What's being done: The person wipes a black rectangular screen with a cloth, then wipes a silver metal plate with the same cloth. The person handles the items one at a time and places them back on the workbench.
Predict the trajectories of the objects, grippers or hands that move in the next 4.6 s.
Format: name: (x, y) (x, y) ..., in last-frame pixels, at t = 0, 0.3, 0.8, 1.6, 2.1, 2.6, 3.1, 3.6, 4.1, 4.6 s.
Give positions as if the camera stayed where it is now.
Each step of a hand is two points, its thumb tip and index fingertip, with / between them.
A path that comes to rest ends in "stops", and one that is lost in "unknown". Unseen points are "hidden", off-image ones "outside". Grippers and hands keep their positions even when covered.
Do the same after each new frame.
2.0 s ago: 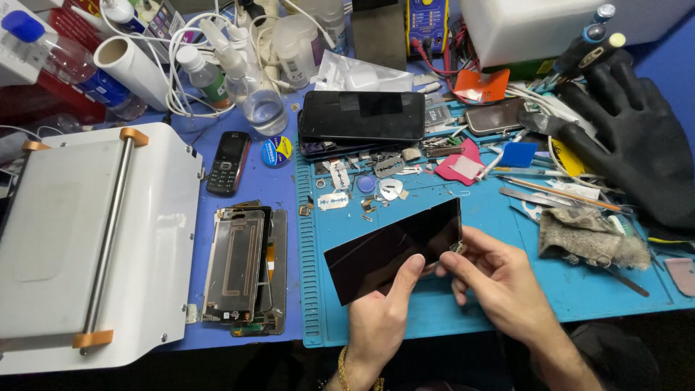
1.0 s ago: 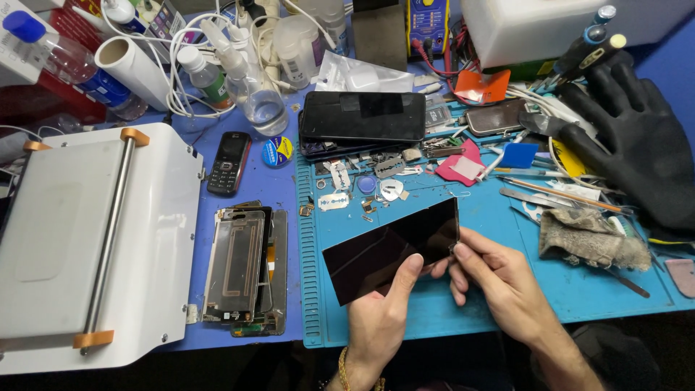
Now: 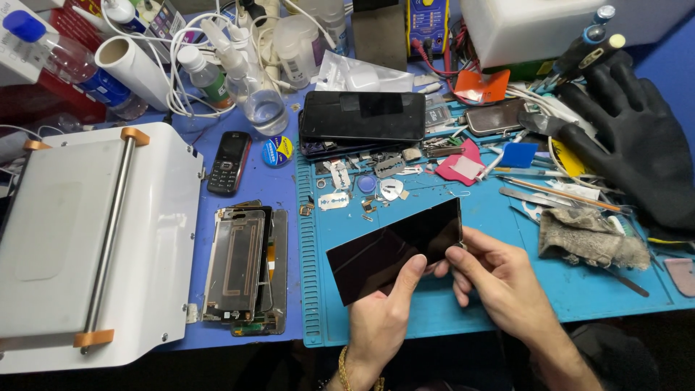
left hand: (419, 259)/(433, 258) (414, 256)/(415, 242) (420, 258)/(429, 255) (418, 257)/(414, 240) (422, 259)/(424, 252) (421, 260)/(432, 260) (416, 257)/(414, 246) (416, 257)/(423, 253) (418, 259)/(421, 250) (420, 259)/(433, 258)
right hand: (450, 249)/(435, 249) (459, 247)/(434, 257) (458, 244)/(435, 252) (467, 248)/(439, 229) (460, 245)/(434, 258) (457, 246)/(438, 252) (473, 242)/(442, 234) (475, 248)/(439, 234) (461, 254)/(438, 254) (458, 248)/(442, 267)

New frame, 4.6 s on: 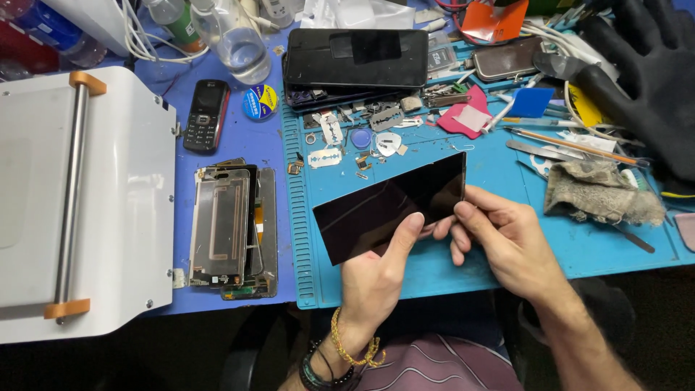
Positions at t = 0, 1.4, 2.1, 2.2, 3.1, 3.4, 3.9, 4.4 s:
black rectangular phone screen: (392, 209) (389, 205) (382, 198) (380, 198) (369, 197) stops
left hand: (417, 218)/(431, 217) (414, 215)/(423, 210) (406, 208)/(416, 200) (405, 208)/(406, 198) (395, 206)/(396, 192) (394, 208)/(400, 197) (399, 210)/(404, 203) (399, 209)/(408, 203)
right hand: (458, 205)/(439, 226) (456, 204)/(436, 218) (464, 211)/(431, 205) (465, 209)/(431, 189) (460, 201)/(440, 174) (462, 194)/(451, 192) (492, 214)/(500, 215) (495, 208)/(498, 211)

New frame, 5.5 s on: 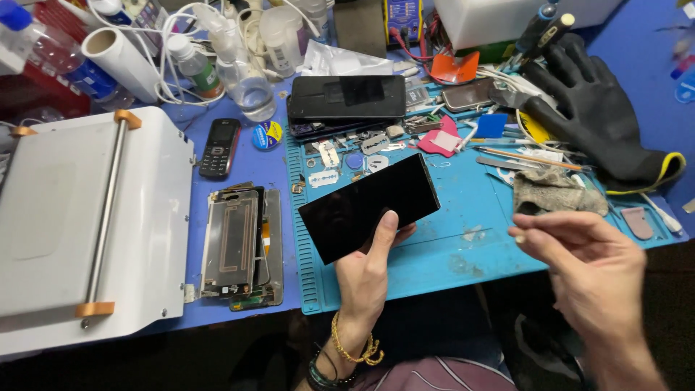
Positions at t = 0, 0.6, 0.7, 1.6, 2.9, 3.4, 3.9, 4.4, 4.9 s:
black rectangular phone screen: (368, 209) (390, 196) (396, 195) (367, 185) (375, 202) (383, 205) (429, 181) (420, 207) (412, 196)
left hand: (393, 216)/(399, 209) (396, 213)/(388, 195) (401, 207)/(387, 187) (392, 194)/(407, 212) (401, 211)/(414, 220) (410, 215)/(422, 224) (431, 224)/(427, 222) (387, 208)/(382, 223) (380, 209)/(383, 200)
right hand: (521, 237)/(533, 222) outside outside (607, 277)/(577, 264) (446, 211)/(436, 187) (462, 202)/(440, 187) (451, 216)/(466, 201) (450, 231)/(442, 197) (440, 225)/(439, 197)

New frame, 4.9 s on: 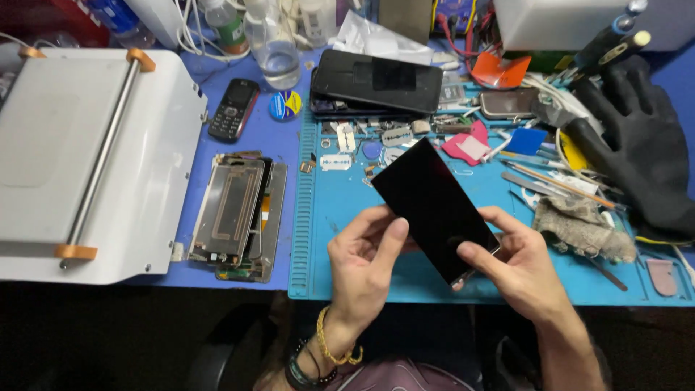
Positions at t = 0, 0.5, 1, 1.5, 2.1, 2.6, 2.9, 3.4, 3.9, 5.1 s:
black rectangular phone screen: (435, 212) (430, 230) (421, 225) (426, 230) (421, 223) (431, 232) (460, 261) (465, 280) (463, 275) (472, 293)
left hand: (403, 225)/(407, 214) (394, 215)/(400, 211) (400, 217)/(407, 194) (407, 223)/(412, 200) (402, 218)/(405, 197) (414, 227)/(420, 206) (443, 254)/(456, 231) (456, 261)/(474, 240) (451, 257)/(467, 237) (463, 272)/(469, 273)
right hand: (460, 249)/(465, 219) (472, 254)/(500, 280) (478, 239)/(473, 265) (459, 265)/(467, 284) (463, 244)/(468, 217) (490, 221)/(481, 213) (480, 239)/(493, 205) (487, 231)/(491, 235) (517, 212)/(519, 242) (499, 227)/(491, 245)

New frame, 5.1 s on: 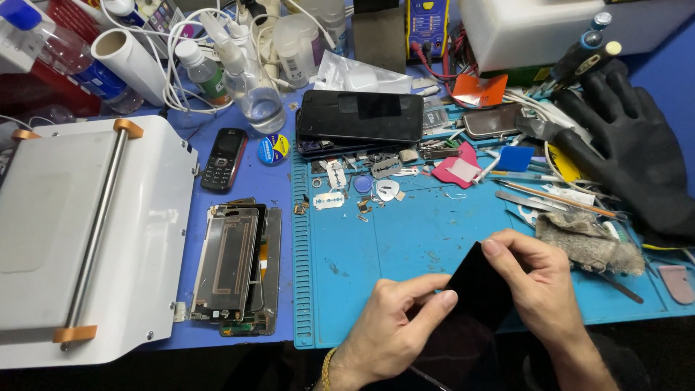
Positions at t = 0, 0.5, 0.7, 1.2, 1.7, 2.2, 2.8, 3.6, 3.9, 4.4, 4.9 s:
black rectangular phone screen: (469, 315) (468, 312) (470, 314) (464, 310) (461, 307) (476, 311) (485, 318) (482, 310) (478, 309) (471, 303) (466, 304)
left hand: (454, 297)/(462, 296) (453, 296)/(445, 316) (457, 301)/(463, 310) (450, 291)/(465, 282) (445, 290)/(459, 286) (455, 296)/(466, 286) (467, 308)/(480, 291) (466, 302)/(476, 287) (459, 298)/(465, 283) (443, 290)/(452, 277) (447, 283)/(460, 271)
right hand: (488, 244)/(484, 262) (490, 242)/(483, 262) (485, 242)/(490, 267) (486, 240)/(476, 251) (491, 243)/(483, 253) (499, 242)/(484, 256) (496, 258)/(512, 277) (488, 251)/(491, 258) (493, 248)/(492, 258) (521, 230)/(512, 241) (500, 231)/(485, 249)

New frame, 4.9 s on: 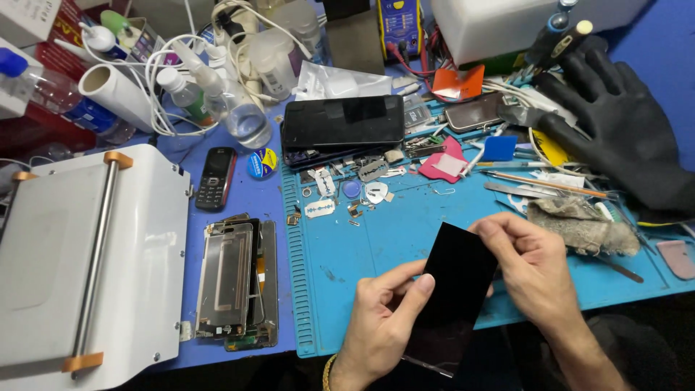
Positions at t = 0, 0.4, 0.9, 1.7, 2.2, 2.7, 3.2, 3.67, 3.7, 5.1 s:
black rectangular phone screen: (452, 298) (416, 304) (398, 313) (385, 312) (378, 311) (378, 311) (378, 311) (378, 304) (379, 305) (401, 302)
frayed gray cloth: (582, 228) (582, 228) (510, 293) (432, 293) (435, 330) (475, 336) (473, 319) (544, 295) (541, 289) (500, 306)
left hand: (431, 279)/(445, 265) (403, 285)/(407, 267) (444, 314)/(432, 253) (398, 276)/(418, 262) (416, 291)/(421, 287) (451, 320)/(456, 305) (409, 298)/(409, 270) (406, 321)/(354, 276) (406, 321)/(354, 281) (409, 293)/(406, 284)
right hand: (482, 222)/(469, 241) (526, 239)/(546, 190) (523, 262)/(535, 245) (478, 260)/(481, 271) (444, 286)/(437, 269) (531, 253)/(514, 280) (493, 284)/(498, 278) (582, 245)/(555, 263) (578, 246)/(545, 264) (512, 311)/(511, 300)

